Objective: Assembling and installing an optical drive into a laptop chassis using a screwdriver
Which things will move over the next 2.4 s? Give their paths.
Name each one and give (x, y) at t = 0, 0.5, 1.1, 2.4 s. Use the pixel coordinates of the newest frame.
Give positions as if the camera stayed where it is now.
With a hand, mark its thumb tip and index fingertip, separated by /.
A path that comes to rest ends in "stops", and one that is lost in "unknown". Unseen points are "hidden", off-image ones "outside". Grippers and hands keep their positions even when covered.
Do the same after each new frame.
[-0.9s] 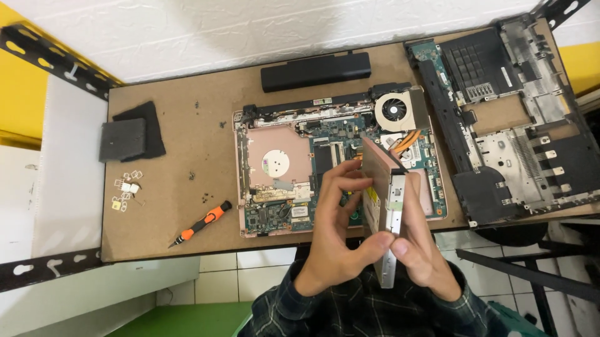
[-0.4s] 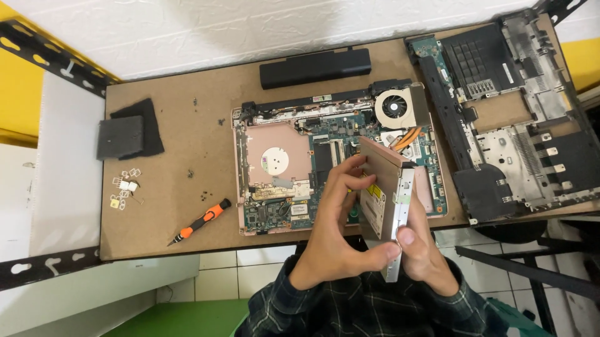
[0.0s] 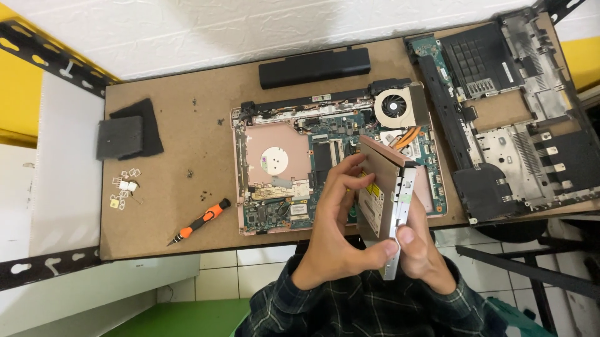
silver optical drive with pink bezel: (385, 203) (388, 202) (399, 194) (400, 193)
left hand: (393, 241)/(376, 186) (400, 244)/(379, 181) (411, 265)/(397, 197) (413, 253)/(412, 231)
right hand: (400, 225)/(370, 167) (409, 215)/(374, 165) (434, 195)/(390, 161) (448, 201)/(397, 175)

